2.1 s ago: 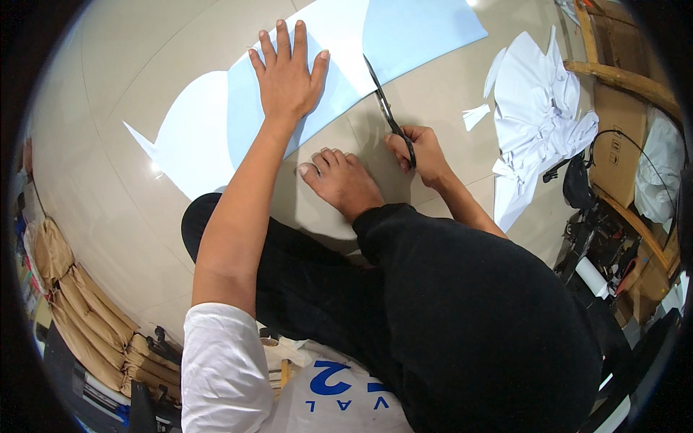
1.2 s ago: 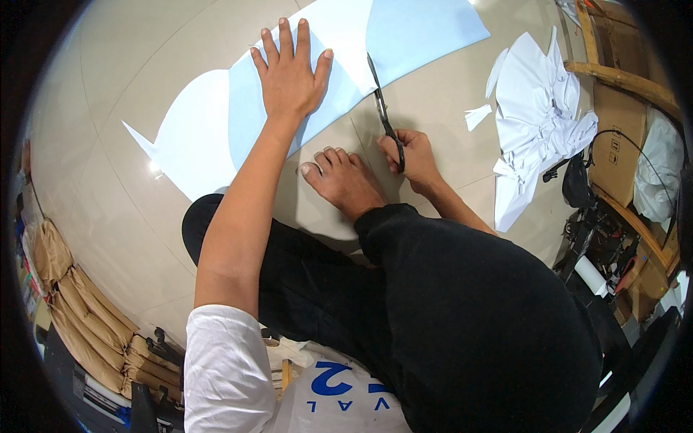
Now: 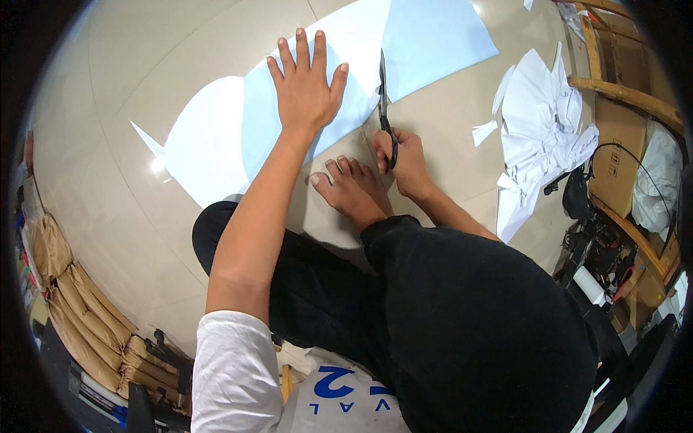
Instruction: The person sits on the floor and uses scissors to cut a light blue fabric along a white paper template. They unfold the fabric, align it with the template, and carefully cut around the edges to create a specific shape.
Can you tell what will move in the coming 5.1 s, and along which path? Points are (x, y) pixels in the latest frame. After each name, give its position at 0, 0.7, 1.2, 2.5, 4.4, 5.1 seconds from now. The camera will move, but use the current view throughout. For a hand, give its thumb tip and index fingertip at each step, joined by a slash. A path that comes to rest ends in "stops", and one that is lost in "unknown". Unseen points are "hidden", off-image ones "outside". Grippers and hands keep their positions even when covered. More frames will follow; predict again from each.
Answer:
black scissors: (383, 108) (381, 104) (380, 88) (382, 72) (396, 40) (400, 30)
right hand: (375, 135)/(379, 151) (370, 127)/(371, 141) (367, 111)/(368, 126) (366, 87)/(367, 102) (384, 57)/(389, 68) (390, 48)/(396, 58)

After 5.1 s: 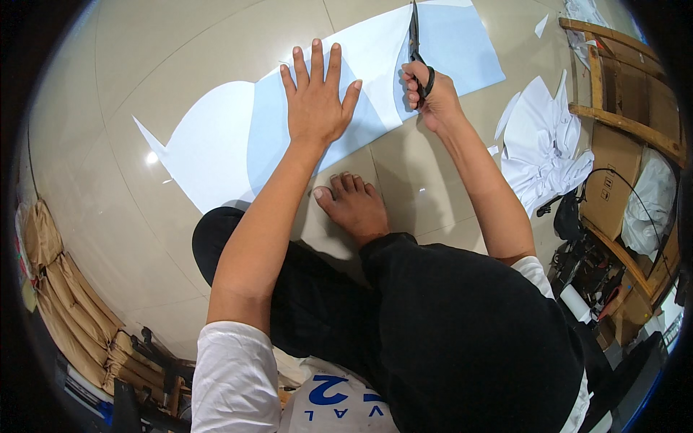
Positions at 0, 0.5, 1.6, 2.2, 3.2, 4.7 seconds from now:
black scissors: (416, 51) (417, 47) (499, 57) (483, 74) (450, 147) (437, 180)
light blue fabric piece: (457, 49) (457, 49) (446, 57) (447, 59) (362, 54) (372, 77)
right hand: (404, 67)/(408, 78) (409, 64)/(413, 74) (489, 75)/(496, 86) (475, 95)/(487, 104) (440, 168)/(442, 173) (432, 201)/(442, 215)

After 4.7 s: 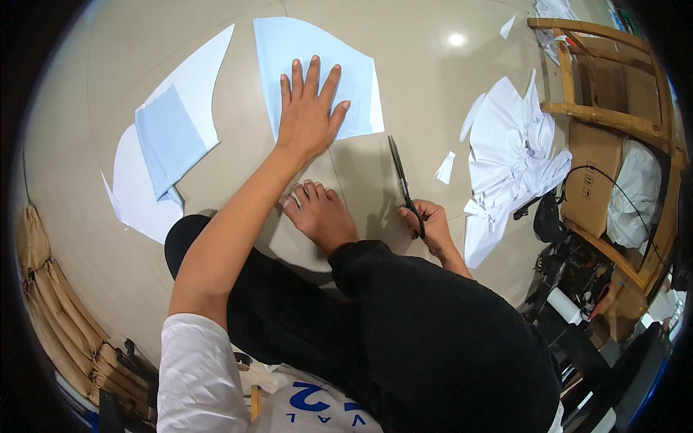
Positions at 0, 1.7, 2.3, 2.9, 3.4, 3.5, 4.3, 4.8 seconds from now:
black scissors: (404, 187) (389, 165) (388, 165) (387, 166) (385, 165) (385, 164) (377, 163) (377, 157)
left hand: (343, 101)/(336, 69) (358, 106)/(347, 71) (358, 107)/(347, 71) unknown
right hand: (399, 208)/(411, 222) (385, 188)/(393, 203) (385, 188)/(392, 202) (385, 191)/(392, 203) (383, 190)/(389, 203) (381, 189)/(387, 201) (372, 187)/(376, 200) (370, 182)/(374, 197)

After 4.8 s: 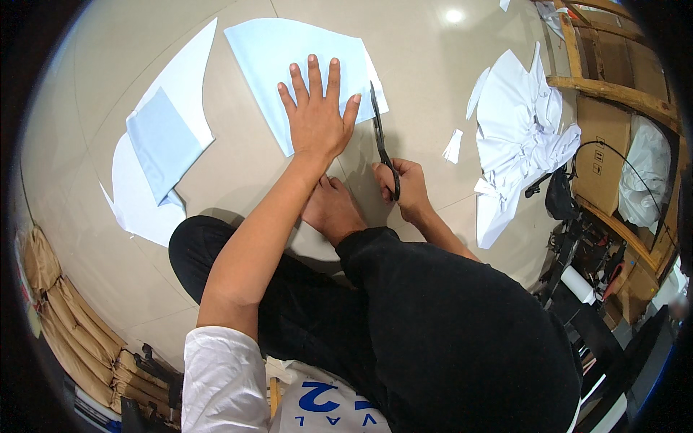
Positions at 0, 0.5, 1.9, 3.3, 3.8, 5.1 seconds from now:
black scissors: (380, 140) (378, 132) (376, 114) (377, 99) (377, 95) (416, 116)
right hand: (374, 166)/(379, 181) (373, 158)/(378, 173) (370, 136)/(374, 148) (371, 120)/(378, 134) (371, 118)/(378, 130) (412, 143)/(422, 158)

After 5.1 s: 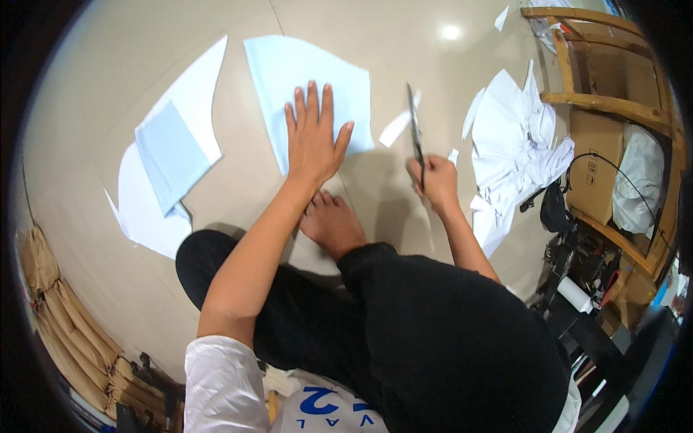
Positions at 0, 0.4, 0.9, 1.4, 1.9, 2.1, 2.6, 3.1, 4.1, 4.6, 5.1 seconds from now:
black scissors: (417, 136) (471, 184) (465, 183) (466, 179) (471, 179) (463, 185) (463, 184) (461, 184) (464, 185) (429, 186) (402, 182)
light blue fabric piece: (309, 100) (326, 94) outside outside outside outside outside outside outside hidden hidden
white sheet with light blue fabric panel: (169, 158) (169, 158) (169, 158) (156, 162) (224, 134) (273, 106) (289, 102) (290, 100) (293, 91) (292, 101) (291, 109)
narrow white strip: (397, 124) (452, 167) stops
left hand: (350, 122)/(327, 87) (336, 102)/(331, 96) outside (213, 117)/(196, 117) (324, 70)/(318, 69) (367, 72)/(358, 61) (289, 113)/(274, 75) (286, 57)/(283, 48) (307, 47)/(296, 30) (348, 105)/(325, 67) (326, 101)/(293, 71)
right hand: (413, 163)/(422, 177) (462, 199)/(465, 213) (458, 200)/(461, 211) (457, 195)/(463, 205) (460, 198)/(472, 204) (455, 203)/(468, 210) (448, 205)/(463, 212) (447, 209)/(462, 210) (452, 208)/(464, 212) (424, 215)/(431, 221) (396, 205)/(402, 215)

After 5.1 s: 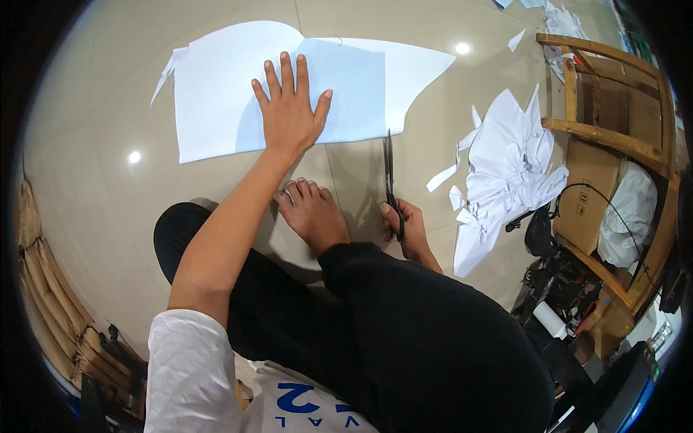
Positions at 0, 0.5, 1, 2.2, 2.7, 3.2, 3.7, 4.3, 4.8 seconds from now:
black scissors: (390, 184) (389, 191) (383, 175) (384, 175) (382, 176) (384, 166) (384, 162) (385, 153) (386, 149)
left hand: (326, 93)/(298, 58) (353, 109)/(337, 69) (373, 121)/(355, 79) unknown
right hand: (381, 206)/(385, 217) (382, 214)/(386, 224) (374, 197)/(378, 212) (374, 195)/(377, 210) (372, 199)/(375, 212) (373, 186)/(378, 202) (374, 184)/(379, 198) (374, 174)/(378, 190) (374, 168)/(380, 183)

